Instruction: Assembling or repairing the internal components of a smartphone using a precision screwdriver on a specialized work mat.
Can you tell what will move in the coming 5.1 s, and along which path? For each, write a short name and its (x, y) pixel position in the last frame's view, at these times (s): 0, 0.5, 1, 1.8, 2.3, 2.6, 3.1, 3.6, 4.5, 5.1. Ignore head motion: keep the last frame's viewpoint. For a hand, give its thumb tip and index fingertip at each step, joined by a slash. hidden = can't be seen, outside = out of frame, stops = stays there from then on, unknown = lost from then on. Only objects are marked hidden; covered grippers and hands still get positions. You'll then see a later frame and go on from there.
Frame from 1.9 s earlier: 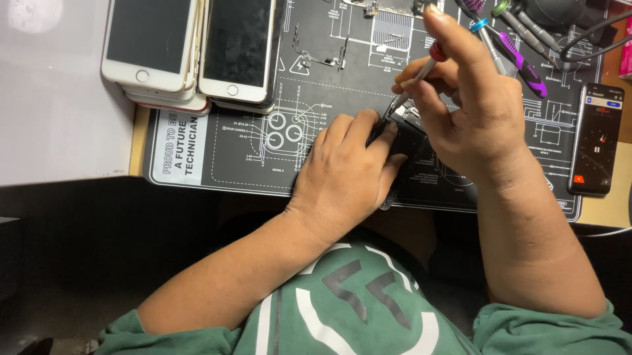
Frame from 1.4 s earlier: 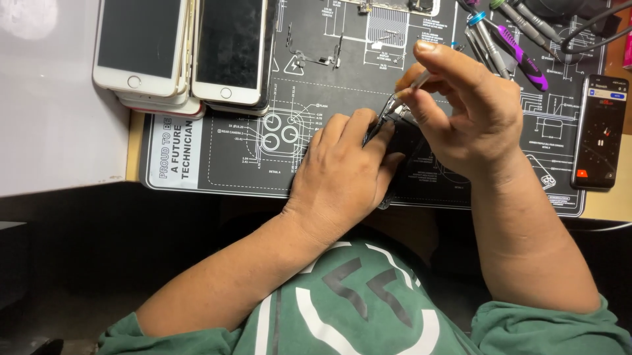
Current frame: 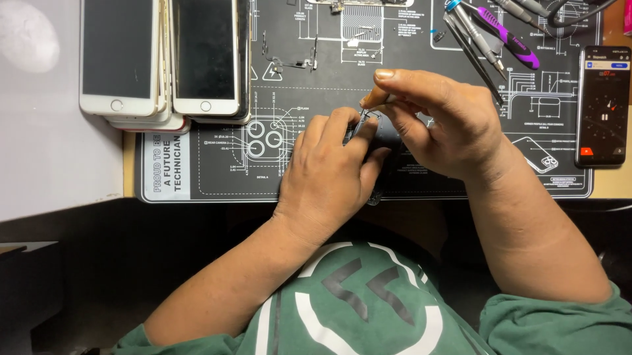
silver precision screwdriver with red cap: (389, 100) (386, 94) (391, 98) (393, 92) (391, 95) (392, 90) (382, 108) (379, 107) hidden hidden
right hand: (388, 102)/(382, 78) (389, 93)/(377, 67) (369, 99)/(384, 72) (380, 88)/(389, 63) (378, 102)/(393, 67) (392, 88)/(395, 57) (390, 110)/(428, 105) (427, 95)/(435, 107) (414, 94)/(415, 103) (422, 97)/(432, 109)

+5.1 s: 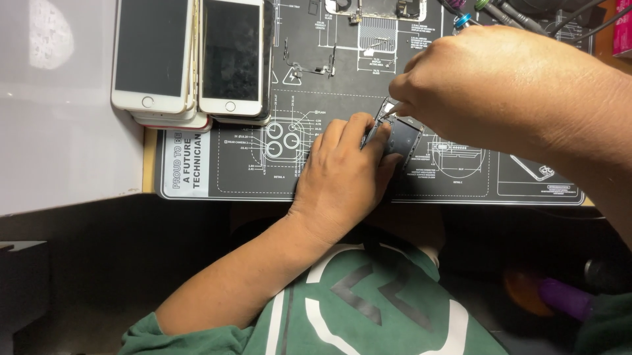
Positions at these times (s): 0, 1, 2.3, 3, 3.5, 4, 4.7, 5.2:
silver precision screwdriver with red cap: hidden hidden hidden hidden (515, 65) (482, 95) (446, 100) (440, 100)
right hand: (435, 102)/(445, 113) (431, 109)/(443, 118) (414, 103)/(439, 107) (420, 104)/(438, 109) (503, 75)/(531, 62) (495, 91)/(487, 84) (440, 97)/(467, 56) (433, 96)/(454, 62)

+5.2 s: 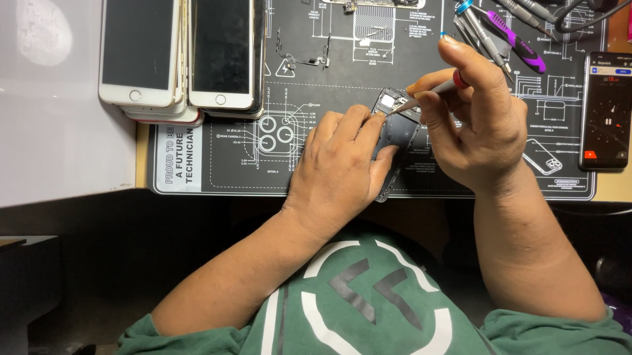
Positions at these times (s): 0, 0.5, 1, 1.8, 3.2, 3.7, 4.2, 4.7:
silver precision screwdriver with red cap: (434, 92) (430, 96) (409, 111) hidden (436, 102) (451, 97) (447, 138) (447, 135)
right hand: (428, 88)/(448, 50) (416, 100)/(436, 57) (420, 107)/(424, 108) (438, 107)/(442, 119) (430, 111)/(452, 101) (434, 105)/(455, 98) (427, 150)/(427, 138) (424, 145)/(429, 136)

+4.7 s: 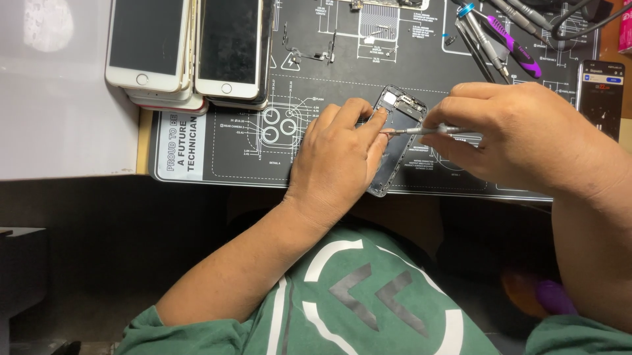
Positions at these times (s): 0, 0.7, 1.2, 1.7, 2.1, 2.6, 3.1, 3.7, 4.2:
silver precision screwdriver with red cap: (450, 130) (452, 128) (452, 128) (459, 103) (455, 103) (452, 102) (450, 103) (450, 102) hidden
right hand: (428, 139)/(433, 130) (429, 137)/(436, 129) (430, 138)/(438, 129) (453, 103)/(455, 103) (446, 105)/(450, 102) (444, 105)/(447, 99) (446, 104)/(447, 102) (445, 102)/(449, 99) (447, 95)/(450, 114)

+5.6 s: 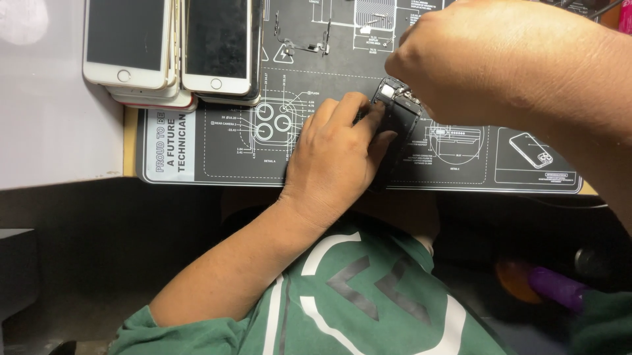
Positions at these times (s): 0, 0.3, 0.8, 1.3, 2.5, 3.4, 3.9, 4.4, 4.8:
silver precision screwdriver with red cap: hidden hidden (415, 88) (505, 54) (484, 88) (492, 56) (501, 58) (498, 60) (493, 57)
black phone screen assembly with metal backplate: (391, 132) (391, 132) (391, 133) (392, 132) (372, 100) (375, 101) stops
left hand: (390, 136)/(382, 110) (389, 137)/(382, 113) (391, 133)/(382, 113) (406, 166)/(388, 91) (377, 129)/(399, 58) (389, 127)/(399, 67) (409, 65)/(426, 16) (420, 66)/(446, 31) (414, 57)/(419, 45)
right hand: (452, 88)/(447, 93) (418, 84)/(466, 76) (418, 96)/(450, 90) (502, 89)/(497, 73) (472, 80)/(472, 67) (468, 46)/(471, 36) (500, 54)/(487, 45) (492, 61)/(481, 49) (494, 56)/(480, 47)

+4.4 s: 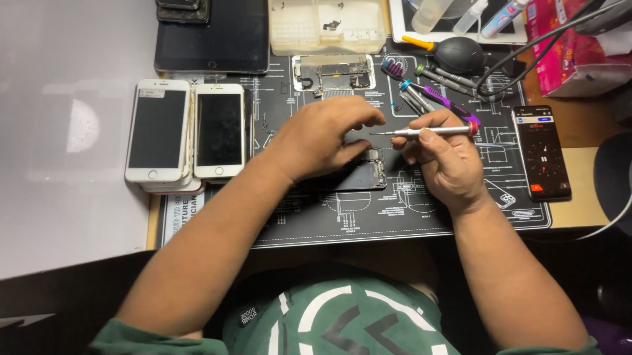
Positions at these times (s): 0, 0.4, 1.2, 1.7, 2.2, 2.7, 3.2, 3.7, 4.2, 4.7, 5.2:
silver precision screwdriver with red cap: (431, 131) (426, 129) (428, 130) (430, 131) (428, 131) (427, 131) (428, 130) (417, 148) (404, 148) (389, 147) (379, 141)
left hand: (367, 144)/(378, 120) (362, 138)/(362, 130) (368, 137)/(371, 141) (368, 136)/(365, 137) (370, 138)/(366, 137) (369, 138)/(366, 137) (365, 139)/(362, 132) (349, 166)/(347, 164) (346, 166)/(352, 167) stops
right hand: (426, 133)/(417, 125) (426, 129)/(415, 123) (428, 127)/(415, 124) (420, 135)/(419, 125) (417, 137)/(415, 126) (416, 136)/(414, 127) (417, 134)/(416, 125) (392, 151)/(397, 148) (382, 154)/(385, 150) (376, 156)/(376, 150) (369, 155)/(405, 103)

